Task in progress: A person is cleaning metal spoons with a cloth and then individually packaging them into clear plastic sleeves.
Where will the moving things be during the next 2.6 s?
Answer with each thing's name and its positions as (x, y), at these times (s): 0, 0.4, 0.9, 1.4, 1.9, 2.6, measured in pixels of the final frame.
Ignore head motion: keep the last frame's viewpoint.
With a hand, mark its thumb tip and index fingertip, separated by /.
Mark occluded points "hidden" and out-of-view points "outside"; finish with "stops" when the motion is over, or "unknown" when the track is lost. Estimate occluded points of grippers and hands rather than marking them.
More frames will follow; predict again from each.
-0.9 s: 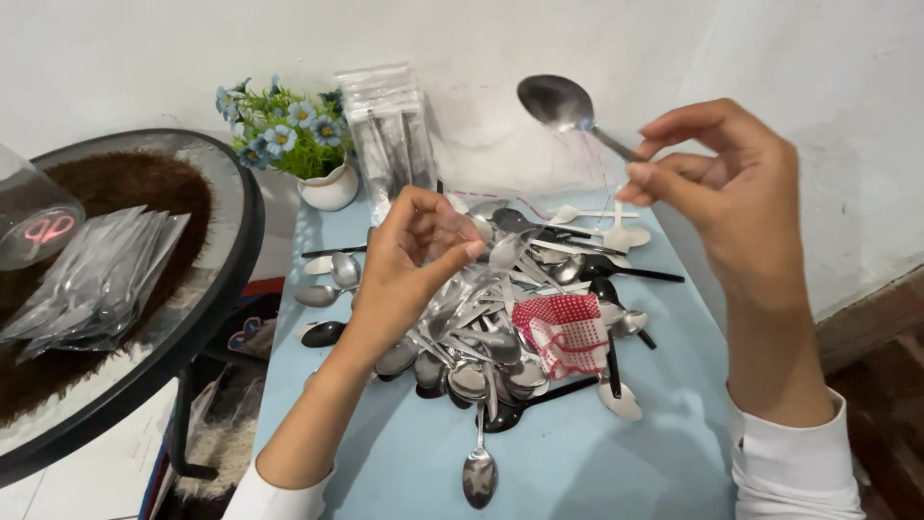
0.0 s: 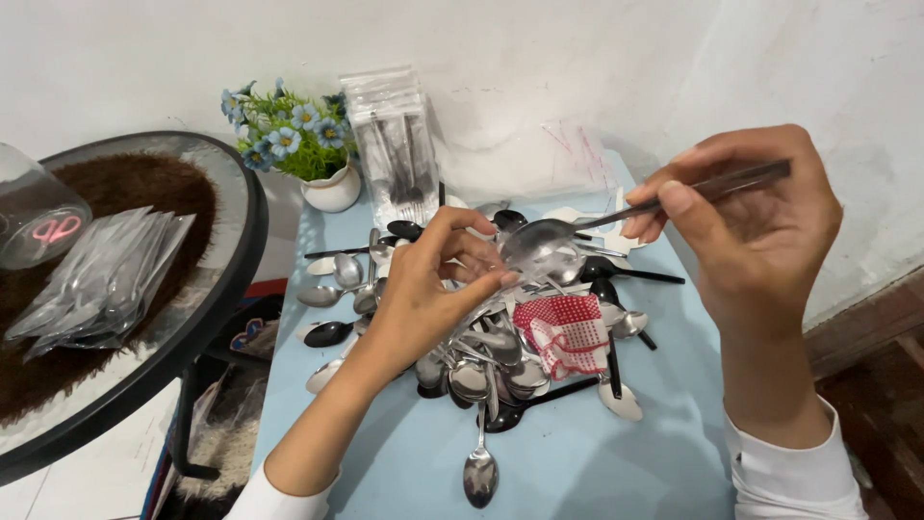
metal spoon: (635, 211) (552, 260) (441, 217) (476, 310) (485, 290) (495, 283)
clear plastic sleeve with a spoon inside: (527, 274) (515, 289) (470, 268) (491, 247) (501, 239) (518, 262)
left hand: (515, 278)/(493, 237) (525, 288)/(526, 265) (455, 221)/(454, 208) (466, 235)/(449, 183) (468, 231)/(466, 194) (491, 249)/(487, 226)
right hand: (658, 180)/(684, 167) (582, 238)/(591, 211) (486, 259)/(481, 208) (508, 226)/(534, 215) (540, 202)/(536, 167) (546, 188)/(544, 194)

